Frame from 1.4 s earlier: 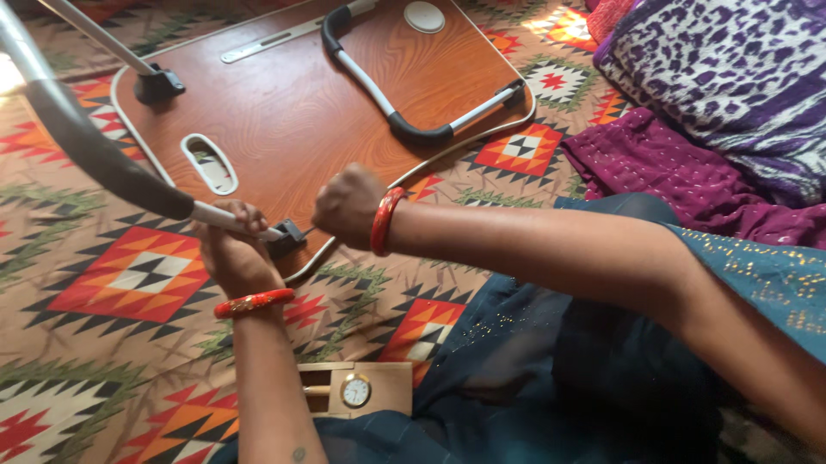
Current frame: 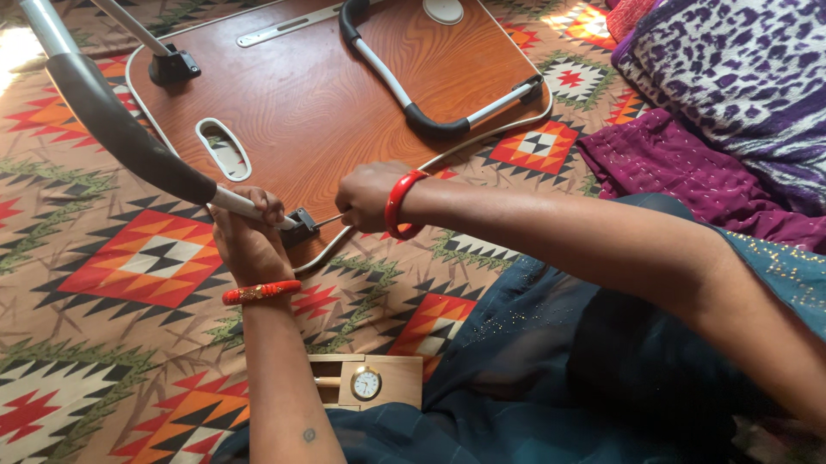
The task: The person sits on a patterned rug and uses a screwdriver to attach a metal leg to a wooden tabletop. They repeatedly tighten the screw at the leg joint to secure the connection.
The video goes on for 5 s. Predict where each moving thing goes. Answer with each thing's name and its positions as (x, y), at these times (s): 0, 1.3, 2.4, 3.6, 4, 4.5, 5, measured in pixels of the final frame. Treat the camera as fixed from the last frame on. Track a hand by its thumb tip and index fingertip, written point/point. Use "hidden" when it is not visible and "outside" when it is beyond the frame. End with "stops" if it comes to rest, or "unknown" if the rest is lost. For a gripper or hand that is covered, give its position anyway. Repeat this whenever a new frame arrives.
screwdriver with thin metal shaft: (334, 218) (324, 224) (319, 219) (313, 225) (314, 226) (318, 220) (314, 225)
right hand: (347, 221)/(355, 220) (346, 224)/(353, 220) (334, 209)/(342, 216) (338, 233)/(351, 237) (341, 228)/(347, 229) (339, 217)/(350, 217) (344, 234)/(349, 234)

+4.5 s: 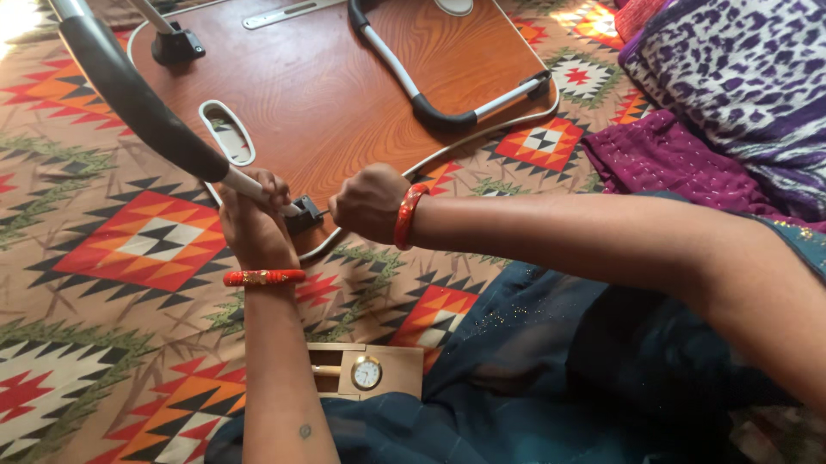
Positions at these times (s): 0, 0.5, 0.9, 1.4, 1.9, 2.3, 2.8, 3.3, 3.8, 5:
left hand: (221, 176)/(255, 187) (225, 174)/(250, 188) (221, 178)/(253, 189) (213, 179)/(255, 186) (218, 182)/(257, 190) (218, 184)/(258, 190) (222, 182)/(259, 191) (224, 182)/(261, 191) (228, 181)/(258, 190) (237, 180)/(258, 193)
right hand: (349, 210)/(360, 211) (353, 227)/(357, 227) (341, 220)/(358, 221) (346, 220)/(355, 216) (345, 213)/(357, 209) (361, 217)/(365, 220) (365, 207)/(354, 197) (349, 201)/(357, 204) (346, 205)/(372, 206) (344, 205)/(369, 214)

